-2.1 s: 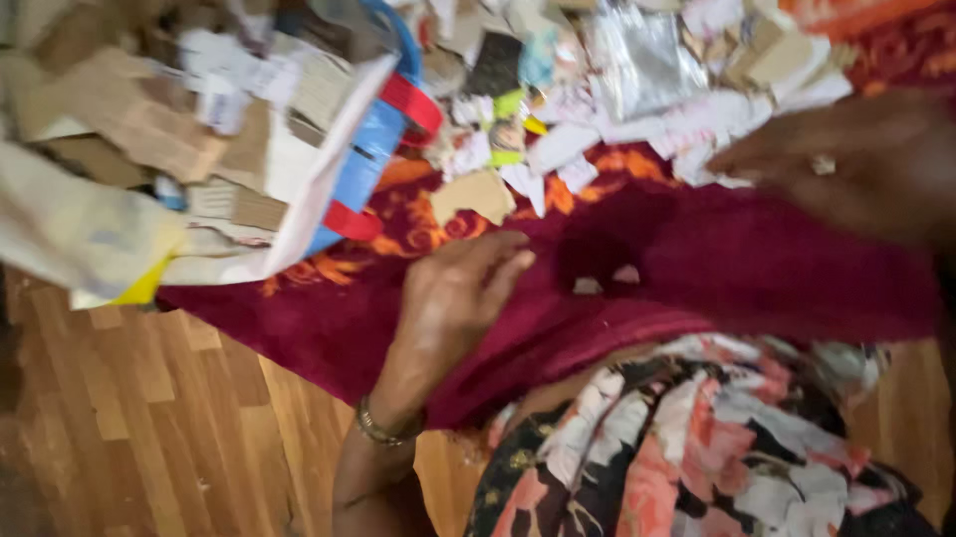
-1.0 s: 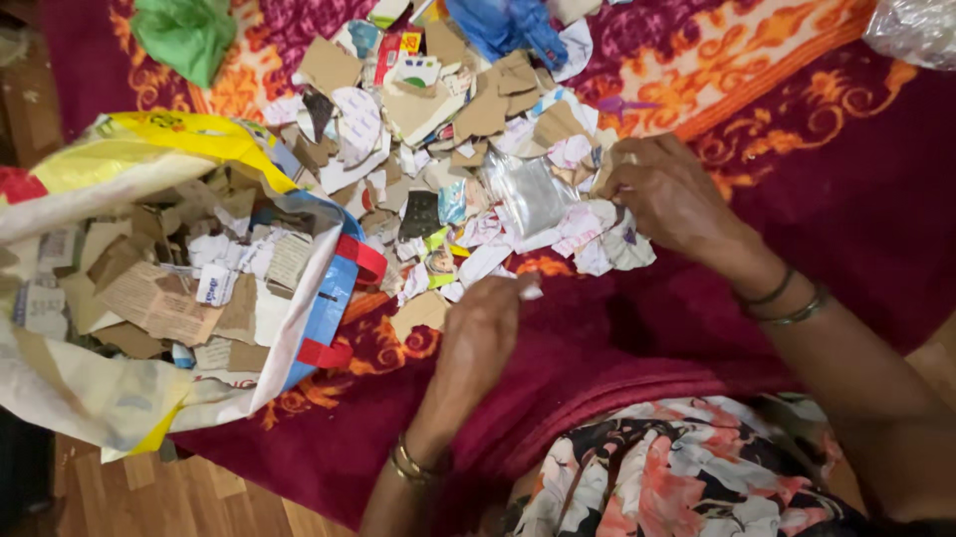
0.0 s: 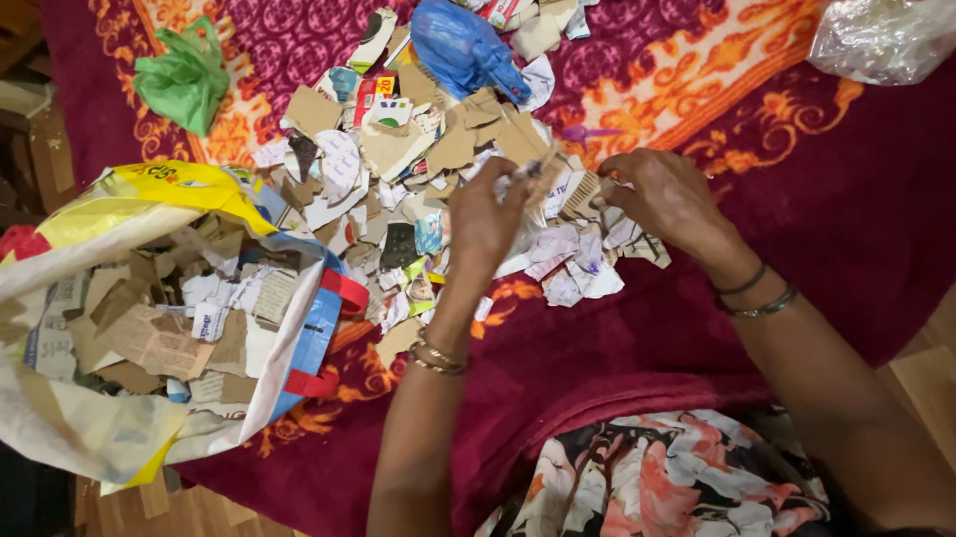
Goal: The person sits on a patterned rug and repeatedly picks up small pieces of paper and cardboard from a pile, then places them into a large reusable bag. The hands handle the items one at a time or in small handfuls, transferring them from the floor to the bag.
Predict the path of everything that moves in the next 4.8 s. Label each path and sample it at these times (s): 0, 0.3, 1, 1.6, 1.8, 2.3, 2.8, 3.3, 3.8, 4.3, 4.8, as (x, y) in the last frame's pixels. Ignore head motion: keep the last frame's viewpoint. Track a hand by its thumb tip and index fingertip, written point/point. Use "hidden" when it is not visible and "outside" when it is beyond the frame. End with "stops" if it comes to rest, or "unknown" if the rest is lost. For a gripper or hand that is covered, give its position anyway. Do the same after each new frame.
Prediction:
printed brown cardboard scrap with paper bits: (538, 179) (480, 191) (180, 310) hidden hidden hidden hidden hidden hidden hidden hidden
bunch of brown cardboard scraps: (609, 194) (616, 202) (260, 258) (118, 289) hidden hidden hidden hidden hidden hidden hidden
bunch of cream paper and cardboard scraps: hidden hidden hidden hidden hidden (620, 248) (642, 225) (714, 179) (707, 186) (556, 180) (129, 312)
cardboard scrap with red mark and white paper: hidden hidden hidden hidden hidden hidden hidden (596, 296) (603, 271) (422, 286) (105, 350)
left hand: (521, 192)/(520, 183) (470, 200)/(463, 180) (178, 333)/(184, 329) (77, 358)/(74, 327) (98, 387)/(62, 347) (420, 347)/(425, 327) (579, 314)/(568, 280) (595, 327)/(595, 318) (616, 312)/(627, 294) (390, 274)/(375, 251) (99, 356)/(67, 342)
right hand: (602, 197)/(607, 173) (609, 184)/(615, 170) (279, 218)/(292, 210) (149, 299)/(147, 273) (222, 279)/(190, 286) (606, 208)/(603, 188) (642, 242)/(653, 207) (721, 174)/(731, 167) (712, 187)/(719, 177) (562, 187)/(561, 175) (140, 324)/(149, 299)

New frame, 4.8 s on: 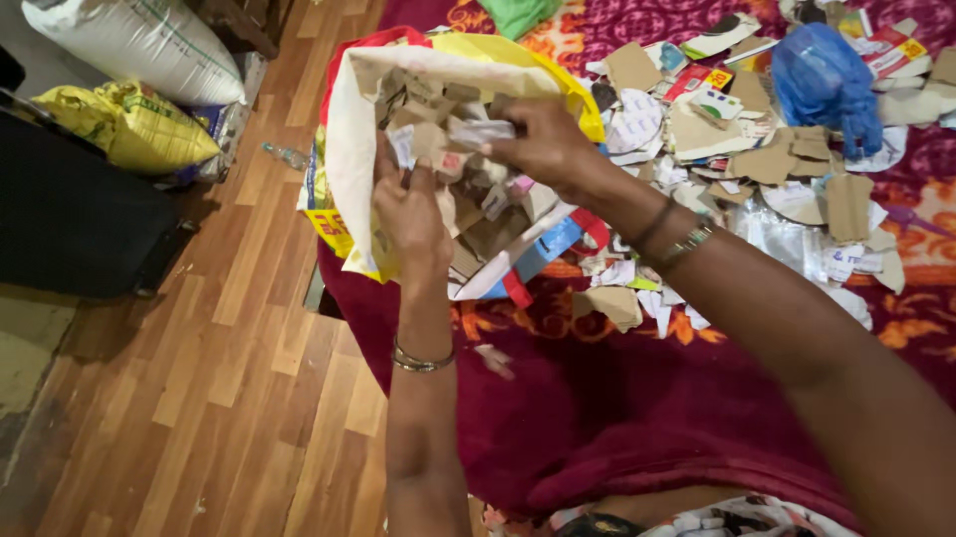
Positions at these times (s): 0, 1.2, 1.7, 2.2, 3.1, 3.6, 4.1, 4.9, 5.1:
small beige paper scrap: hidden (485, 362) (526, 358) (594, 352) (595, 358) (432, 194) hidden hidden hidden
handful of tan, white and blue scraps: hidden (601, 297) (689, 253) (840, 210) (860, 194) (498, 164) hidden hidden hidden
left hand: (428, 150)/(402, 126) (490, 361)/(480, 357) (527, 352)/(505, 309) (601, 350)/(596, 344) (603, 352)/(601, 344) (443, 195)/(384, 156) (424, 253)/(366, 223) (412, 265)/(377, 239) (418, 268)/(386, 243)
right hand: (478, 145)/(481, 132) (610, 327)/(594, 293) (683, 261)/(684, 240) (856, 215)/(857, 215) (882, 194)/(882, 187) (511, 179)/(500, 141) (503, 228)/(462, 207) (466, 157)/(445, 137) (452, 240)/(424, 216)

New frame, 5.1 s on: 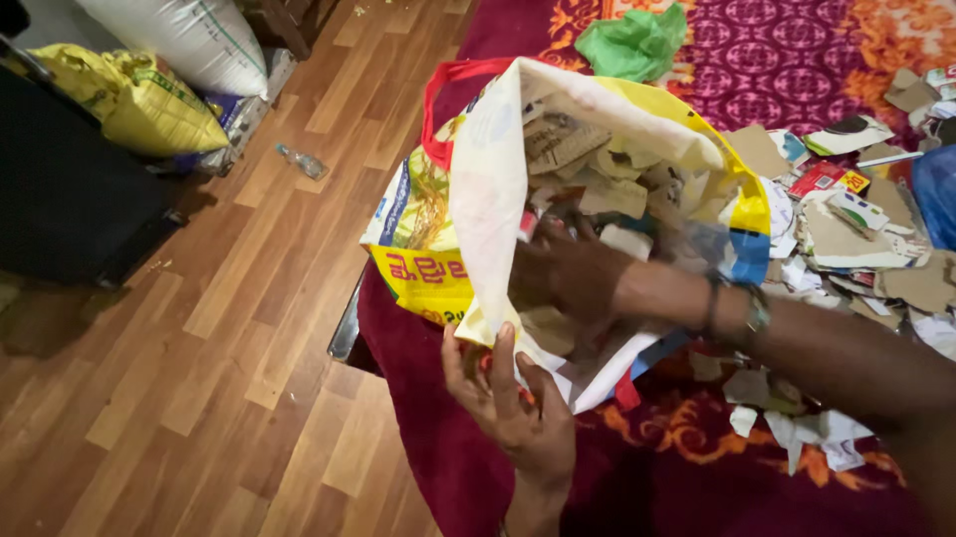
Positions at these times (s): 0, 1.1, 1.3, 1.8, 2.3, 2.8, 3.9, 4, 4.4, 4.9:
large yellow, white and blue reusable bag: (565, 227) (585, 229) (568, 229) stops
clear silvery plastic pouch: (910, 398) (910, 398) (910, 398) (910, 398) (881, 378) (826, 315) outside stops
left hand: (524, 357)/(504, 327) (573, 385)/(569, 362) (680, 407)/(694, 383) (869, 444)/(874, 396) (903, 422)/(866, 334) (830, 351)/(817, 341) (723, 399)/(717, 376) (722, 400)/(715, 378) (723, 397)/(722, 380) (736, 395)/(732, 379)
right hand: (541, 322)/(516, 290) (939, 314)/(895, 290) outside (949, 441)/outside (924, 438)/(952, 380) (952, 440)/outside outside outside (950, 286)/outside outside

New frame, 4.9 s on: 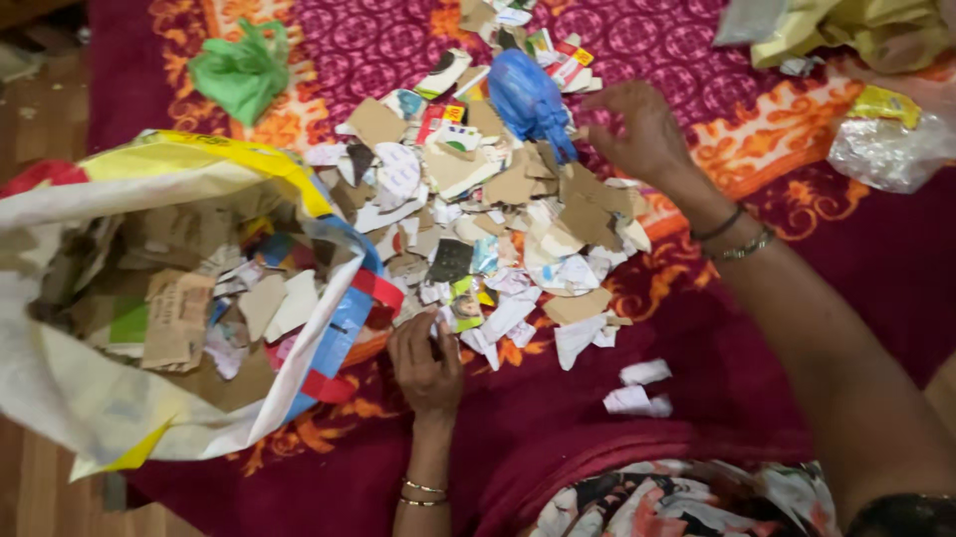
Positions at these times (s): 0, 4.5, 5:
right hand: (578, 134)/(581, 109) (579, 1)/outside unknown

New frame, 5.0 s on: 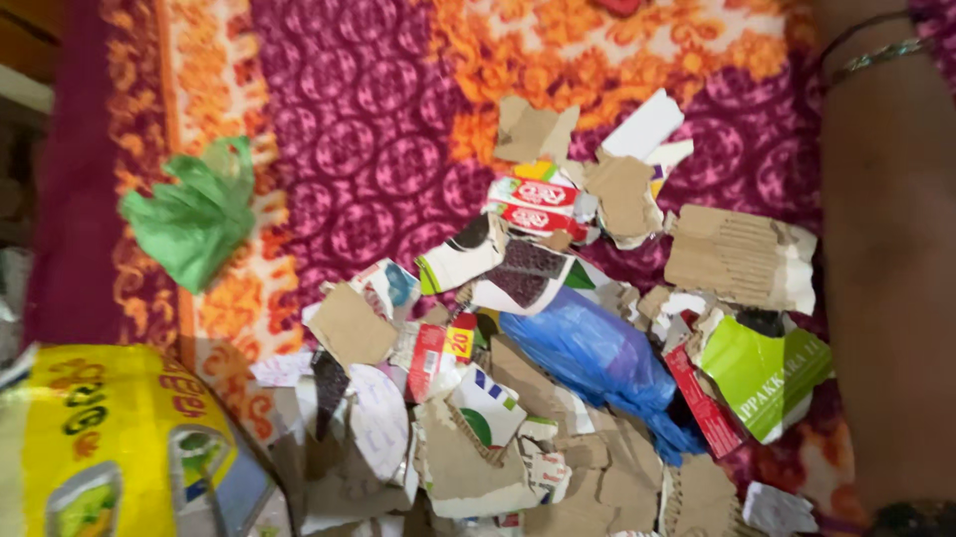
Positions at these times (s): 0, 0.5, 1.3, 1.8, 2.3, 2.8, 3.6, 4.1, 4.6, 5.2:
dark patterned card with white edge: (523, 276) (523, 276) (523, 276) (523, 276) (523, 276) (515, 293) (548, 382) outside outside outside
large torn cardboard piece with green print: (475, 459) (475, 459) (475, 459) (475, 459) (475, 459) (475, 459) (475, 459) (475, 459) (519, 486) (520, 474)

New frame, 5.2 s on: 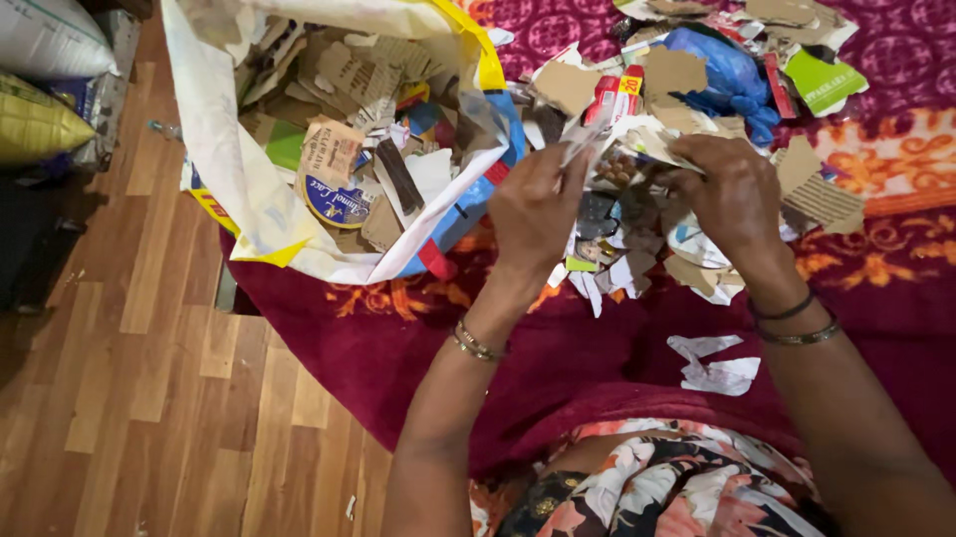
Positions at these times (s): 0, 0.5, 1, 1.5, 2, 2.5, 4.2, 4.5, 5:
large yellow, white and blue reusable bag: (344, 127) (344, 127) (344, 127) (361, 133) (293, 104) (254, 126) (347, 136) (371, 143) (373, 169)
white card with colored dots: (583, 142) (527, 151) (302, 172) (233, 273) stops
large torn cardboard piece with green print: (653, 142) (697, 124) (424, 111) (372, 128) hidden hidden hidden hidden hidden
left hand: (581, 155)/(567, 153) (511, 155)/(519, 157) (354, 189)/(287, 160) (286, 203)/(193, 182) (122, 165)/(44, 129) outside (383, 257)/(387, 217) (404, 274)/(416, 228) (468, 339)/(459, 329)
right hand: (667, 174)/(679, 151) (733, 133)/(734, 126) (471, 142)/(463, 83) (531, 124)/(551, 73) (456, 23)/outside (459, 7)/outside outside (420, 35)/(405, 8) (659, 142)/(644, 120)

